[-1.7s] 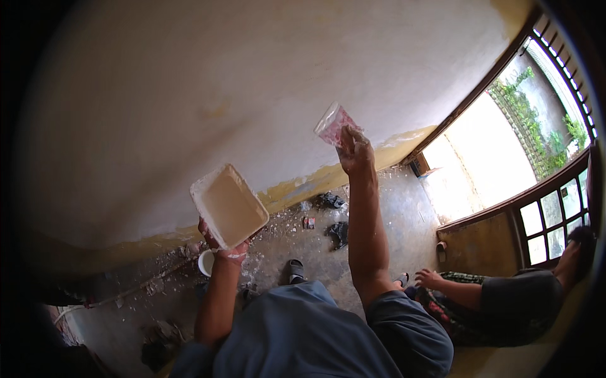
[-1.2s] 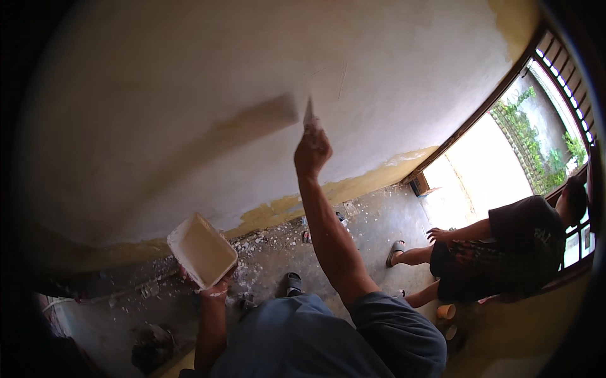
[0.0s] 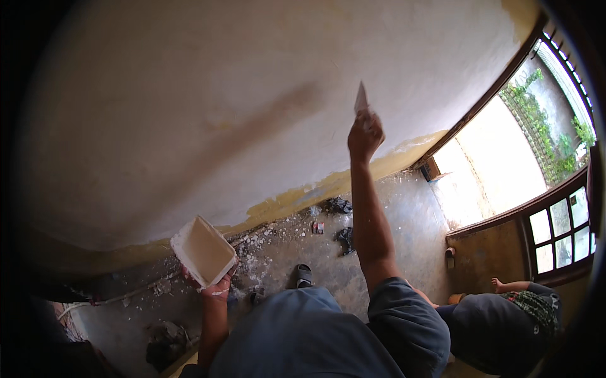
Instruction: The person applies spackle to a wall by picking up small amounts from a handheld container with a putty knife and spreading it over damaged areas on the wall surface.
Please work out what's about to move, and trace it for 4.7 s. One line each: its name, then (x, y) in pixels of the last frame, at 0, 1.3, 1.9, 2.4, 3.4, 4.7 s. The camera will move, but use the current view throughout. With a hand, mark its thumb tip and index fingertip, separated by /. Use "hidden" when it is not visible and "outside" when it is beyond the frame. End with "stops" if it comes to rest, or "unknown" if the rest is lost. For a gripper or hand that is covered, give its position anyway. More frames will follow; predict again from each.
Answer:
red putty knife: (362, 100) (294, 63) (370, 48) (364, 28) (255, 58) (351, 96)
right hand: (364, 112)/(366, 107) (298, 87)/(297, 65) (368, 50)/(372, 47) (370, 47)/(369, 36) (265, 79)/(265, 71) (350, 103)/(350, 96)

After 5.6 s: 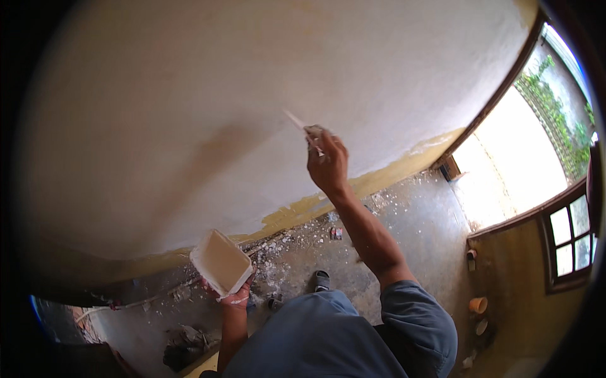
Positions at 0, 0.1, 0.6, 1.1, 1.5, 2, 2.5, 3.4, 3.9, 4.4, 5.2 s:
red putty knife: (301, 128) (335, 76) (263, 180) (214, 249) (223, 242) (264, 225) (364, 161) (402, 122) (405, 80) (389, 119) (351, 61)
rectangular plastic spackle container: (222, 263) (221, 261) (225, 259) (221, 256) (222, 256) (227, 252) (224, 256) (223, 256) (222, 259) (226, 256) (218, 262)
left hand: (200, 278)/(212, 248) (200, 277)/(213, 247) (208, 271)/(219, 247) (204, 267)/(217, 244) (205, 267)/(217, 244) (206, 263)/(216, 241) (201, 271)/(216, 244) (202, 272)/(216, 245) (200, 273)/(215, 248) (206, 271)/(219, 242) (201, 279)/(213, 249)
right hand: (310, 140)/(311, 128) (342, 97)/(339, 84) (269, 181)/(275, 168) (212, 249)/(205, 223) (222, 239)/(215, 215) (267, 216)/(269, 198) (372, 176)/(376, 164) (403, 120)/(404, 119) (405, 89)/(413, 83) (392, 127)/(401, 121) (354, 79)/(361, 71)

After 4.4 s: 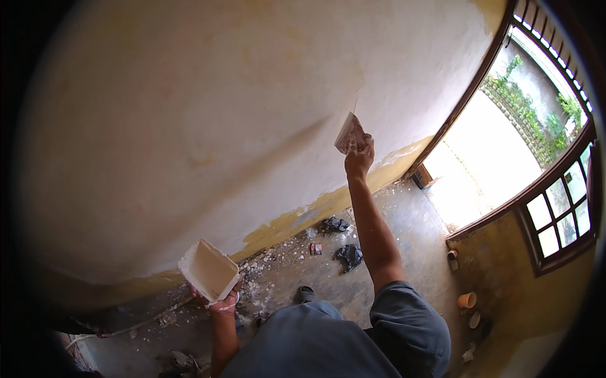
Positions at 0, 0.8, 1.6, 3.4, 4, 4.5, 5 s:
red putty knife: (350, 133) (315, 83) (254, 171) (256, 141) (261, 160) (198, 166) (269, 161)
rectangular plastic spackle container: (209, 270) (202, 276) (189, 291) (192, 290) (191, 289) (198, 288) (201, 290)
left hand: (191, 286)/(201, 258) (187, 294)/(196, 265) (176, 310)/(182, 283) (177, 308)/(183, 278) (177, 306)/(182, 274) (184, 302)/(192, 275) (185, 306)/(195, 281)
right hand: (353, 140)/(361, 134) (317, 99)/(324, 91) (263, 187)/(255, 180) (257, 158)/(258, 150) (272, 166)/(275, 157) (218, 165)/(214, 158) (274, 168)/(275, 162)

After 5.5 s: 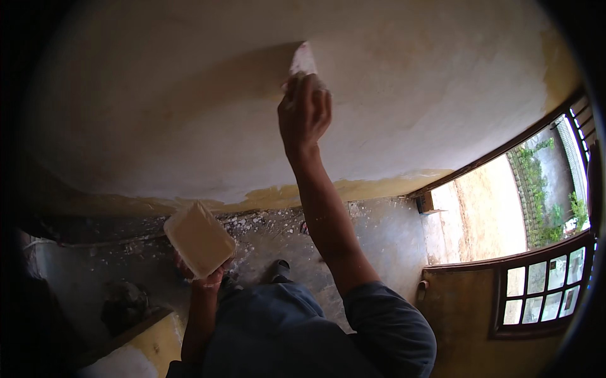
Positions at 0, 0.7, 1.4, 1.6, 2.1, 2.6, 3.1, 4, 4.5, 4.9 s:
red putty knife: (303, 64) (323, 125) (349, 111) (274, 153) (214, 216) (199, 226) (229, 203) (286, 149) (347, 47) (275, 156)
rectangular plastic spackle container: (200, 239) (194, 239) (204, 233) (208, 228) (199, 227) (202, 224) (201, 223) (174, 245) (165, 259) (172, 255)
left hand: (176, 254)/(193, 227) (172, 252)/(188, 220) (180, 250)/(199, 216) (181, 245)/(202, 212) (180, 238)/(194, 215) (184, 234)/(201, 210) (179, 234)/(200, 208) (150, 265)/(166, 234) (141, 277)/(157, 242) (149, 272)/(166, 240)
right hand: (299, 90)/(305, 83) (329, 128)/(331, 124) (341, 129)/(343, 119) (277, 163)/(281, 153) (211, 206)/(210, 186) (197, 213)/(195, 193) (235, 187)/(242, 165) (293, 156)/(288, 152) (366, 53)/(361, 51) (283, 151)/(278, 154)

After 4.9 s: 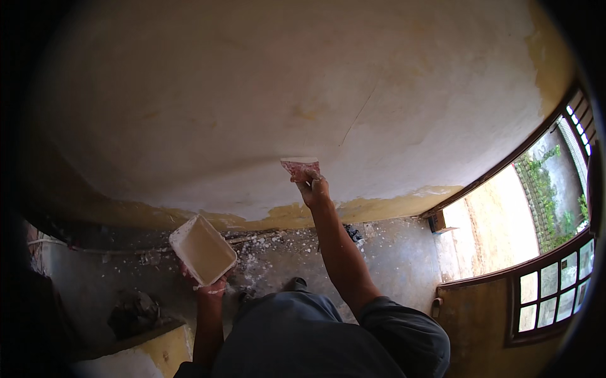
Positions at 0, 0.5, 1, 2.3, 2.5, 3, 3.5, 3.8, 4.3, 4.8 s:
red putty knife: (300, 168) (317, 91) (331, 129) (405, 114) (417, 112) (346, 158) (396, 141) (392, 123) (345, 123) (355, 86)
left hand: (179, 263)/(198, 237) (179, 267)/(195, 239) (183, 266)/(200, 236) (187, 261)/(205, 235) (187, 264)/(204, 235) (187, 264)/(202, 233) (187, 261)/(202, 233) (189, 260)/(205, 231) (191, 257)/(209, 231) (187, 262)/(202, 233)
right hand: (307, 164)/(302, 166) (323, 93)/(317, 90) (333, 123)/(331, 123) (443, 52)/(442, 50) (417, 115)/(417, 111) (349, 168)/(350, 162) (396, 143)/(395, 141) (393, 130)/(396, 127) (354, 137)/(356, 131) (354, 103)/(359, 96)

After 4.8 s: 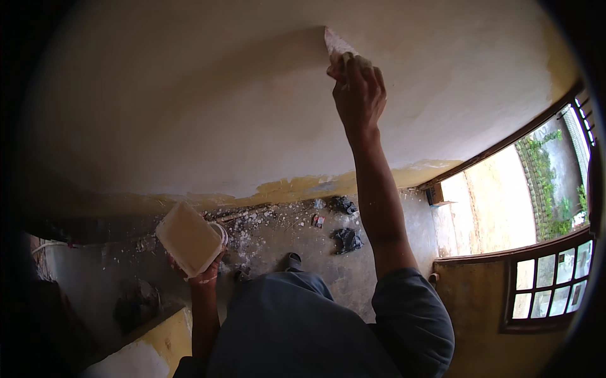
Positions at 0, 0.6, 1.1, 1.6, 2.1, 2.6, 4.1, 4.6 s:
red putty knife: (340, 50) (307, 54) (301, 150) (304, 156) (280, 157) (276, 88) (315, 139) (358, 114)
right hand: (340, 71)/(345, 61) (308, 77)/(308, 59) (299, 164)/(295, 155) (305, 155)/(307, 156) (284, 156)/(281, 157) (278, 98)/(274, 96) (314, 137)/(317, 134) (348, 122)/(362, 115)

